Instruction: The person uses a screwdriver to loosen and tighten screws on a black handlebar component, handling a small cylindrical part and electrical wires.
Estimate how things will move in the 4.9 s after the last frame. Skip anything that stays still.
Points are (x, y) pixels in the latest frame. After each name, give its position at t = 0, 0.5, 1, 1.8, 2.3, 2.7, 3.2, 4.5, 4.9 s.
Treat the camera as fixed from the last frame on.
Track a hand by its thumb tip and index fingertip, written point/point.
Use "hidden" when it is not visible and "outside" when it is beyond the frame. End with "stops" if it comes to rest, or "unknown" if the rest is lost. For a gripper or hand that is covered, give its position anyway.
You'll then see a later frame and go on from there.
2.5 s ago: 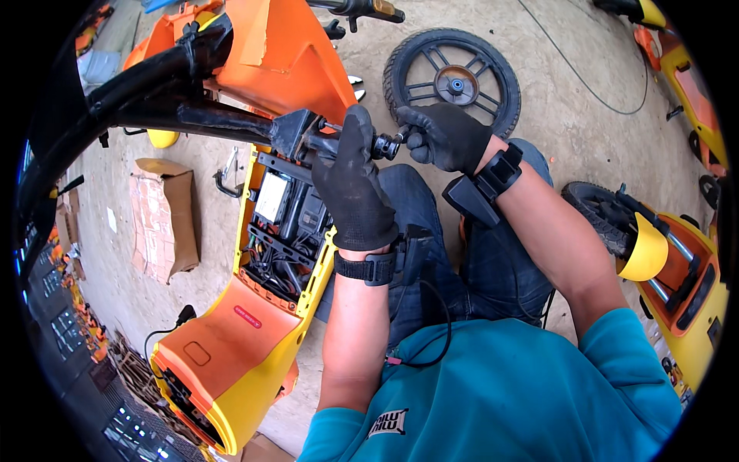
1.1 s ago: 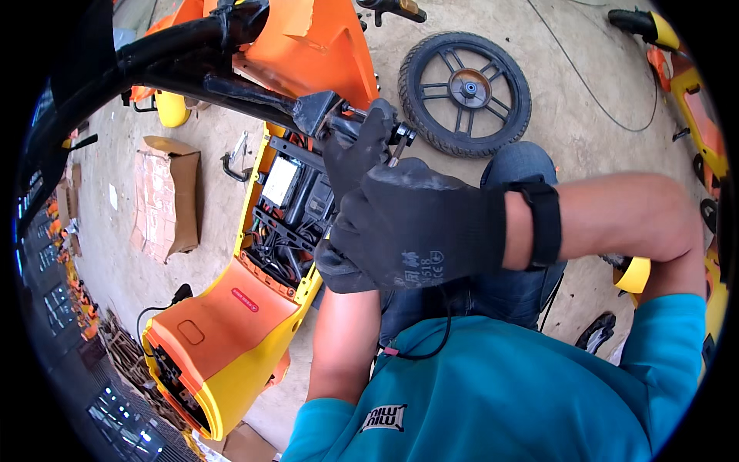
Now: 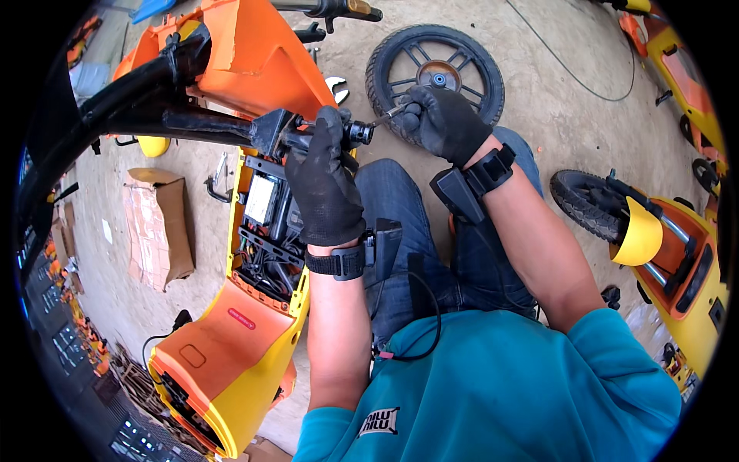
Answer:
screwdriver with steel shaft and dark handle: (395, 112) (385, 119) (389, 98) (405, 99) (415, 100) (400, 112) (390, 116) (448, 52) (412, 103)
left hand: (343, 128)/(341, 119) (327, 118)/(348, 115) (322, 118)/(340, 117) (344, 122)/(350, 119) (322, 116)/(345, 117) (322, 122)/(346, 116) (320, 118)/(345, 117) (335, 117)/(348, 113) (327, 117)/(346, 111)
right hand: (412, 88)/(406, 93) (387, 118)/(384, 123) (391, 96)/(385, 91) (309, 236)/(300, 219) (431, 80)/(421, 85) (412, 94)/(405, 98) (397, 99)/(390, 104) (472, 23)/(456, 13) (429, 83)/(424, 89)

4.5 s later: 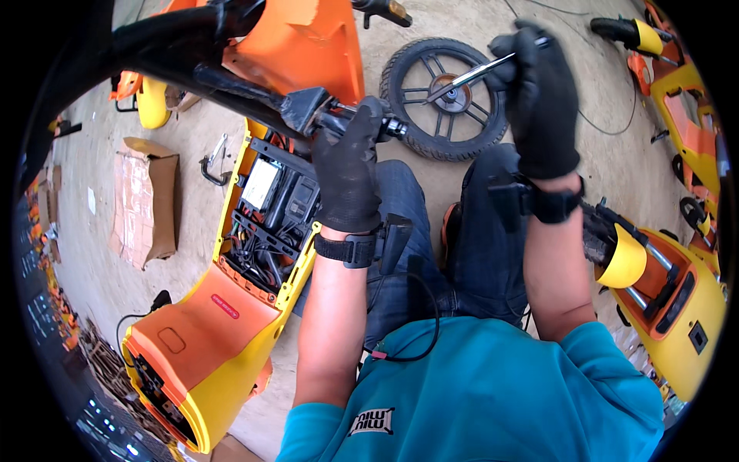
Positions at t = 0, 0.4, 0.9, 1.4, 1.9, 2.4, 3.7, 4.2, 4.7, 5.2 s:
screwdriver with steel shaft and dark handle: (485, 68) (430, 110) (416, 118) (429, 72) (489, 67) (429, 112) (488, 68) hidden hidden hidden
black cylindrical driver with metal bit: (385, 125) (380, 125) (380, 127) (382, 126) (385, 123) (382, 123) (388, 122) (384, 121) (385, 129) (392, 141)
left hand: (366, 110)/(375, 108) (356, 108)/(372, 107) (351, 111)/(373, 106) (354, 108)/(369, 106) (361, 103)/(370, 104) (355, 104)/(373, 107) (368, 105)/(375, 113) (371, 112)/(371, 102) (377, 117)/(376, 106) (388, 115)/(386, 104)
right hand: (511, 47)/(498, 35) (449, 94)/(444, 99) (426, 106)/(420, 109) (430, 51)/(420, 46) (519, 47)/(504, 38) (451, 99)/(443, 104) (487, 42)/(475, 16) (373, 105)/(347, 92) (361, 116)/(336, 108) (373, 125)/(350, 109)

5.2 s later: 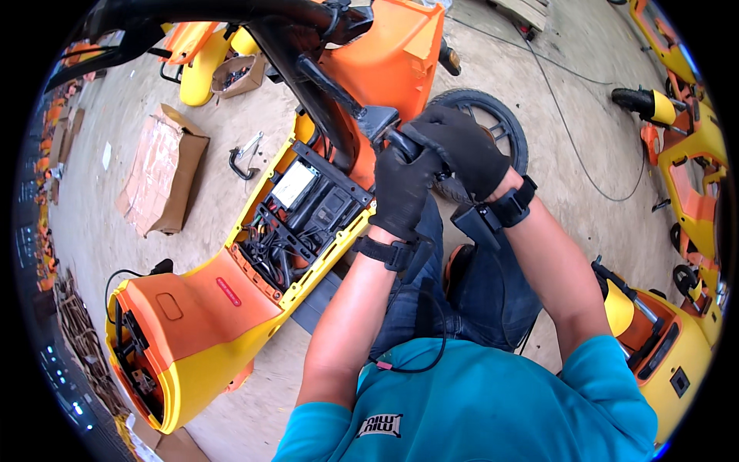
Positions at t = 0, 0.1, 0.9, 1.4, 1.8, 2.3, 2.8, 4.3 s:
screwdriver with steel shaft and dark handle: hidden hidden (464, 204) (460, 196) (456, 188) (451, 184) (456, 182) hidden
black cylindrical driver with metal bit: (436, 169) (440, 172) (438, 177) (437, 181) (411, 176) (409, 167) stops
left hand: (439, 146)/(438, 137) (444, 151)/(447, 148) (446, 166)/(441, 166) (441, 162)/(439, 164) (405, 169)/(407, 166) (390, 157)/(408, 163) (388, 155)/(407, 158) (392, 155)/(405, 154)
right hand: (423, 152)/(407, 133) (431, 149)/(420, 133) (451, 161)/(443, 145) (448, 181)/(440, 180) (432, 185)/(423, 177) (420, 184)/(419, 171) (424, 178)/(422, 168) (440, 175)/(433, 180)

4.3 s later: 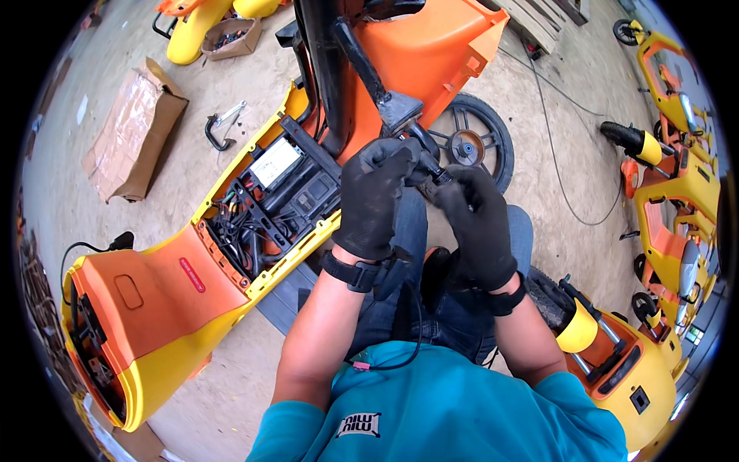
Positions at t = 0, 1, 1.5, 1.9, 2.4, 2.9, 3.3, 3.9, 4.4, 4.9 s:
black cylindrical driver with metal bit: (427, 164) (421, 168) (419, 168) (417, 167) (422, 169) (423, 172) (409, 181) (419, 177) (428, 166) (428, 171)
right hand: (457, 180)/(442, 182) (437, 186)/(437, 185) (427, 198)/(435, 184) (439, 187)/(435, 190) (435, 195)/(436, 192) (434, 198)/(431, 200) (438, 193)/(432, 204) (432, 204)/(424, 218) (438, 201)/(448, 188) (452, 185)/(434, 202)

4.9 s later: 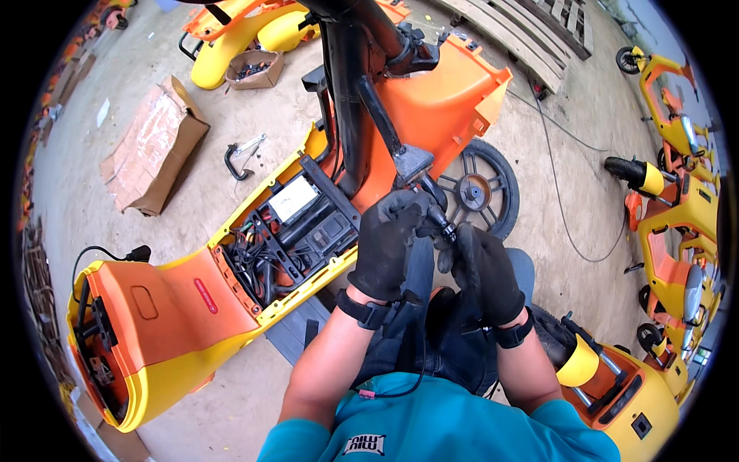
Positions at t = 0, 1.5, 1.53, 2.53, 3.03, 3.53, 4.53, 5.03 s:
black cylindrical driver with metal bit: (438, 217) (442, 212) (443, 213) (443, 214) (439, 216) (442, 215) (425, 229) (427, 243)
left hand: (417, 204)/(432, 204) (427, 200)/(434, 198) (427, 200)/(434, 197) (430, 200)/(438, 196) (431, 200)/(438, 195) (428, 200)/(435, 195) (413, 193)/(429, 192) (411, 216)/(434, 219)
right hand: (459, 229)/(442, 245) (458, 235)/(446, 247) (458, 234)/(445, 247) (457, 235)/(446, 247) (454, 236)/(446, 246) (456, 235)/(442, 244) (441, 249)/(442, 248) (430, 263)/(443, 262)

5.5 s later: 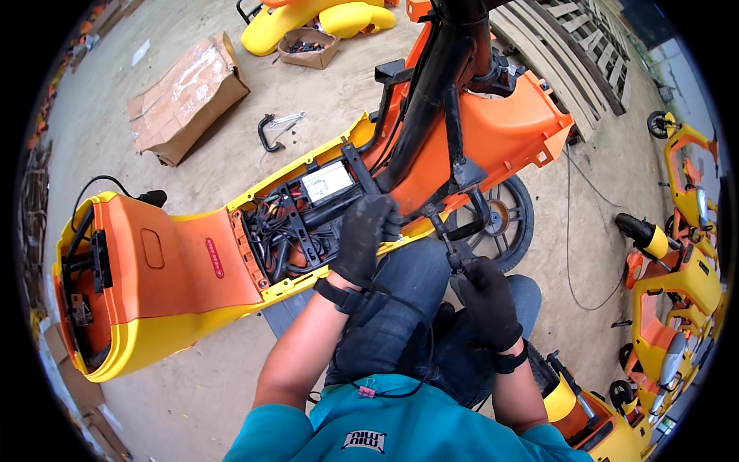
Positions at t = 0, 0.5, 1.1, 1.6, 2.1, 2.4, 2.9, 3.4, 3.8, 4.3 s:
screwdriver with steel shaft and dark handle: hidden hidden hidden hidden (523, 309) (493, 302) (490, 305) (483, 298) (490, 299) hidden
black cylindrical driver with metal bit: (450, 248) (451, 246) (517, 212) (528, 236) (526, 250) (492, 245) (482, 240) (476, 234) (482, 239) (455, 248)
left hand: (381, 195)/(395, 207) (342, 148)/(349, 151) (351, 259)/(342, 223) (339, 259)/(332, 225) (341, 259)/(333, 225) (341, 256)/(333, 223) (339, 252)/(336, 222) (336, 250)/(329, 220) (337, 253)/(328, 222) (461, 245)/(462, 246)
right hand: (454, 283)/(465, 276) (458, 278)/(465, 269) (517, 233)/(514, 232) (537, 253)/(537, 251) (530, 266)/(524, 265) (504, 260)/(488, 268) (493, 251)/(474, 252) (485, 242)/(469, 248) (489, 246)/(475, 259) (461, 264)/(455, 269)

